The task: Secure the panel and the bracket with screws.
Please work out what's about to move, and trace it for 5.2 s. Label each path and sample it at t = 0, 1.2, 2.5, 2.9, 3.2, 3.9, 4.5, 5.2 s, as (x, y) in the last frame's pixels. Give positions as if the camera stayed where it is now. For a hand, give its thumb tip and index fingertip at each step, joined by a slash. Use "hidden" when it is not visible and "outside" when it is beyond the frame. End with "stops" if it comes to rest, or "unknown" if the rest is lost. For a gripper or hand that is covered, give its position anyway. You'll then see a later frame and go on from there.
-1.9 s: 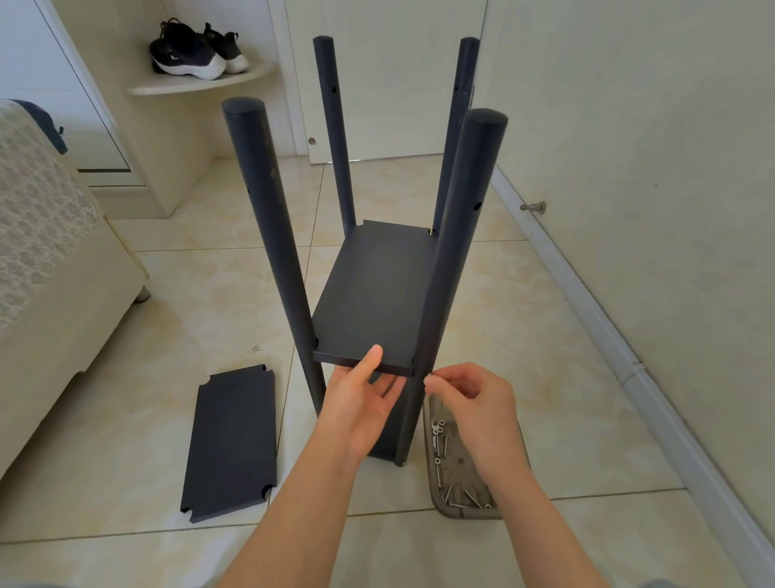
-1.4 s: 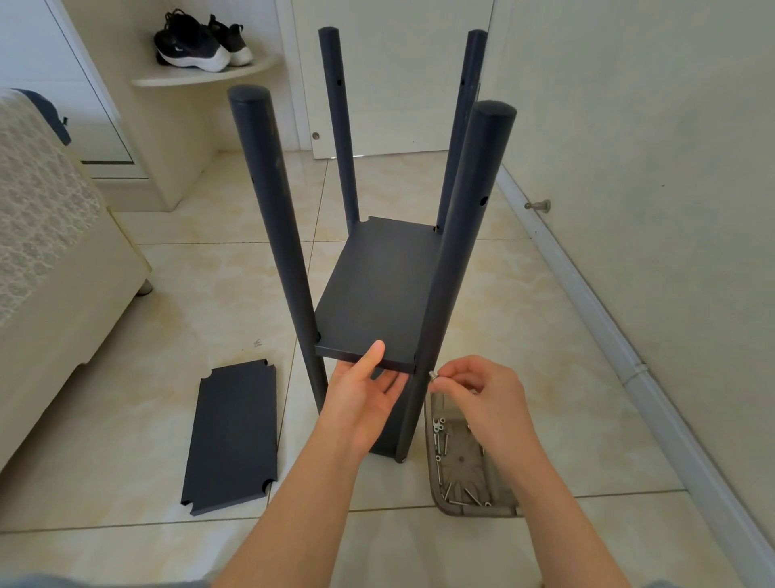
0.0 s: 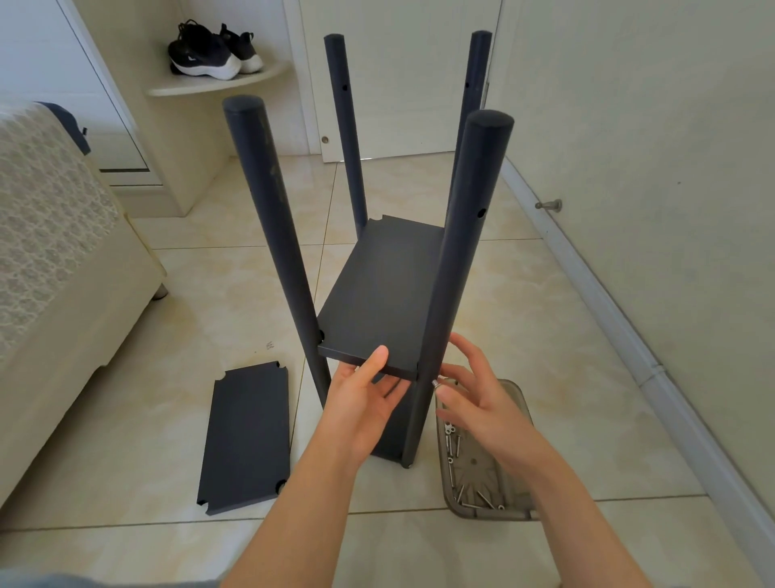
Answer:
dark four-legged rack frame: (391, 272) (392, 278) (392, 280) (384, 281) (363, 274) (261, 316) (264, 382) (273, 386)
dark shelf panel: (387, 290) (390, 291) (391, 296) (381, 297) (359, 293) (265, 298) (236, 376) (255, 387)
silver screw: (436, 384) (438, 396) (434, 392) (428, 390) (407, 377) hidden hidden hidden
left hand: (389, 348)/(383, 329) (386, 342)/(381, 323) (390, 352)/(385, 335) (384, 354)/(381, 335) (363, 346)/(364, 330) (265, 351)/(276, 347) (266, 443)/(282, 427) (283, 458)/(291, 452)
right hand: (435, 383)/(440, 333) (440, 395)/(425, 362) (434, 388)/(428, 353) (426, 387)/(415, 352) (405, 372)/(393, 333) (293, 345)/(278, 324) (271, 431)/(255, 433) (278, 447)/(263, 452)

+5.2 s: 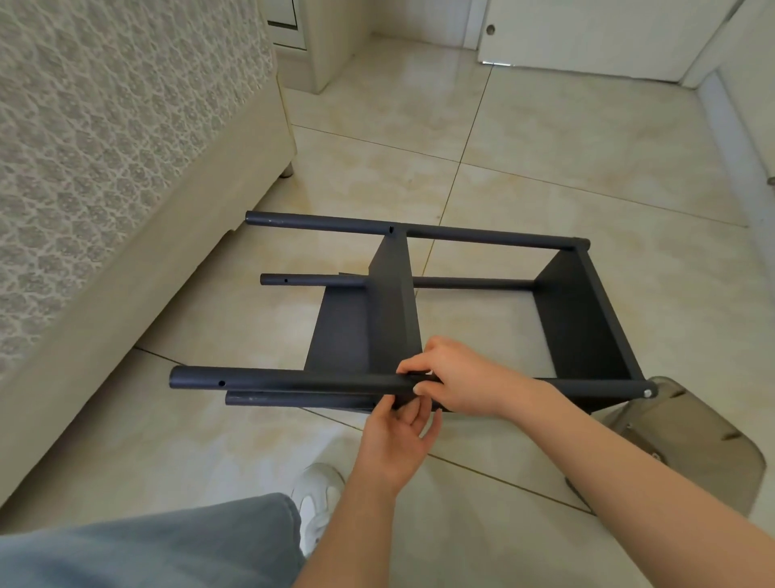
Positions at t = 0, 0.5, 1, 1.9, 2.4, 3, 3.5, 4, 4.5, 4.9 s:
dark four-legged rack frame: (418, 313) (424, 313) (421, 315) (429, 326) (431, 326) (424, 323) (419, 319) (421, 323) (428, 325) (427, 325)
left hand: (406, 389)/(421, 389) (382, 400)/(402, 417) (386, 413)/(372, 386) (384, 437)/(381, 432) (402, 400)/(402, 344) (411, 399)/(419, 342) (412, 397)/(419, 341) (409, 399)/(423, 346) (405, 403)/(423, 353) (406, 403)/(422, 353)
right hand: (415, 382)/(395, 379) (410, 379)/(392, 373) (412, 378)/(393, 372) (402, 401)/(396, 346) (406, 400)/(407, 343) (436, 395)/(423, 359) (562, 396)/(559, 403) (636, 468)/(631, 483) (605, 450)/(604, 442) (604, 453)/(599, 446)

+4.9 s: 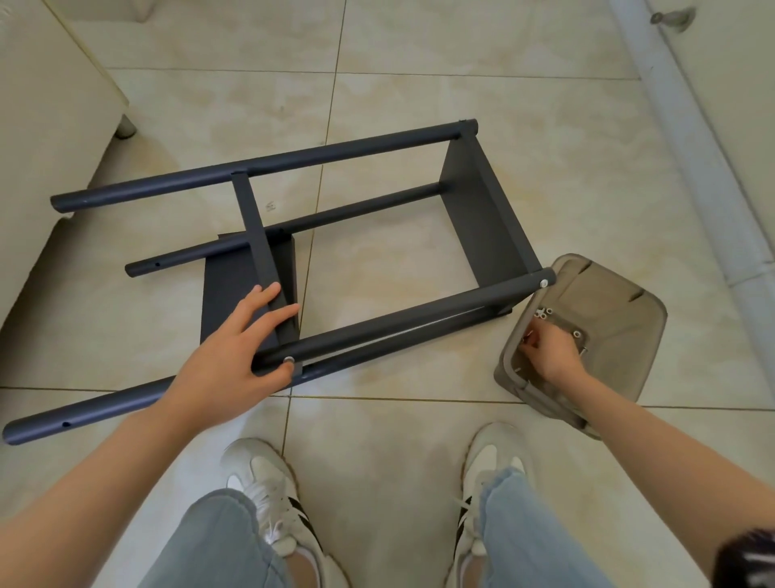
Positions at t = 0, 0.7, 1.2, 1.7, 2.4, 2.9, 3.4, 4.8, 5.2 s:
dark four-legged rack frame: (294, 267) (290, 272) (274, 269) (278, 264) (270, 261) (269, 271) (271, 268) (250, 258) (232, 273)
dark shelf panel: (262, 252) (256, 257) (250, 264) (243, 260) (240, 260) (254, 268) (254, 261) (240, 250) (225, 265)
silver screw: (289, 360) (291, 364) (290, 364) (289, 367) (286, 366) (291, 375) (293, 366) (272, 352) (259, 369)
small metal nut: hidden (538, 317) (391, 252) (285, 177) (251, 173) (236, 186) (247, 189) (233, 255) (228, 272)
left hand: (292, 359)/(297, 300) (298, 364)/(302, 306) (298, 367)/(301, 310) (298, 373)/(293, 326) (299, 371)/(293, 326) (301, 379)/(296, 332) (301, 367)/(301, 295) (276, 357)/(253, 288) (264, 365)/(249, 294)
right hand: (525, 343)/(519, 338) (542, 314)/(535, 313) (393, 251)/(389, 249) (285, 174)/(296, 189) (245, 167)/(261, 182) (229, 179)/(251, 195) (242, 183)/(259, 194) (227, 249)/(233, 271) (220, 268)/(225, 287)

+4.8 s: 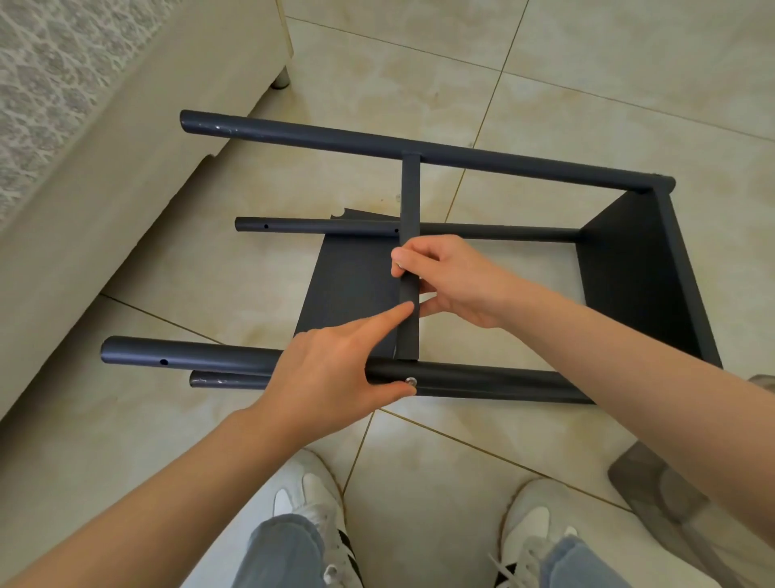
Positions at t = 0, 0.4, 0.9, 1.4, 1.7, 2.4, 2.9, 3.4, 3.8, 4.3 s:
dark four-legged rack frame: (418, 269) (406, 286) (400, 290) (398, 289) (403, 280) (432, 248) (417, 268) (418, 276) (427, 268) (429, 267)
dark shelf panel: (408, 257) (397, 273) (387, 285) (386, 282) (393, 270) (424, 234) (412, 255) (411, 266) (417, 258) (414, 264)
silver screw: (412, 382) (406, 405) (390, 417) (389, 417) (391, 402) (411, 352) (400, 383) (399, 389) (404, 376) (403, 387)
small metal nut: (396, 258) (392, 279) (403, 296) hidden hidden hidden hidden hidden hidden hidden
left hand: (414, 389)/(408, 302) (417, 405)/(412, 312) (399, 423)/(410, 354) (400, 422)/(411, 355) (403, 409)/(415, 344) (421, 362)/(439, 301) (410, 392)/(429, 330) (409, 401)/(427, 337) (412, 386)/(429, 324) (413, 394)/(427, 329)
right hand: (391, 250)/(391, 276) (383, 271)/(386, 295) (394, 289)/(398, 316) (425, 266)/(435, 274) (436, 252)/(446, 263) (427, 335)/(429, 343) (410, 382)/(411, 389) (412, 378)/(422, 386) (426, 369)/(441, 377) (396, 260)/(400, 287)

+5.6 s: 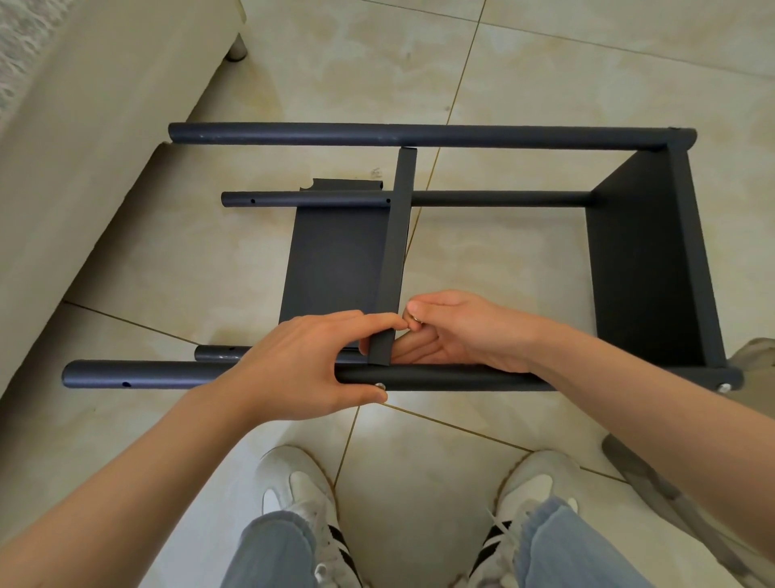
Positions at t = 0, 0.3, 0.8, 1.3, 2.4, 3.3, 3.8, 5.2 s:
dark shelf panel: (394, 255) (393, 254) (391, 254) (380, 247) (385, 250) stops
small metal nut: (409, 315) (406, 310) (388, 243) (387, 230) (387, 240) (401, 336) hidden hidden
left hand: (389, 396)/(410, 317) (390, 395)/(409, 321) (390, 390)/(408, 319) (394, 387)/(411, 312) (395, 391)/(409, 330) (396, 389)/(413, 309) (396, 387)/(406, 294) (396, 387)/(408, 297)
right hand: (404, 307)/(412, 332) (399, 301)/(400, 330) (387, 231)/(391, 259) (375, 221)/(386, 250) (381, 230)/(383, 255) (403, 335)/(396, 344) (388, 354)/(378, 359) (390, 359)/(387, 368)

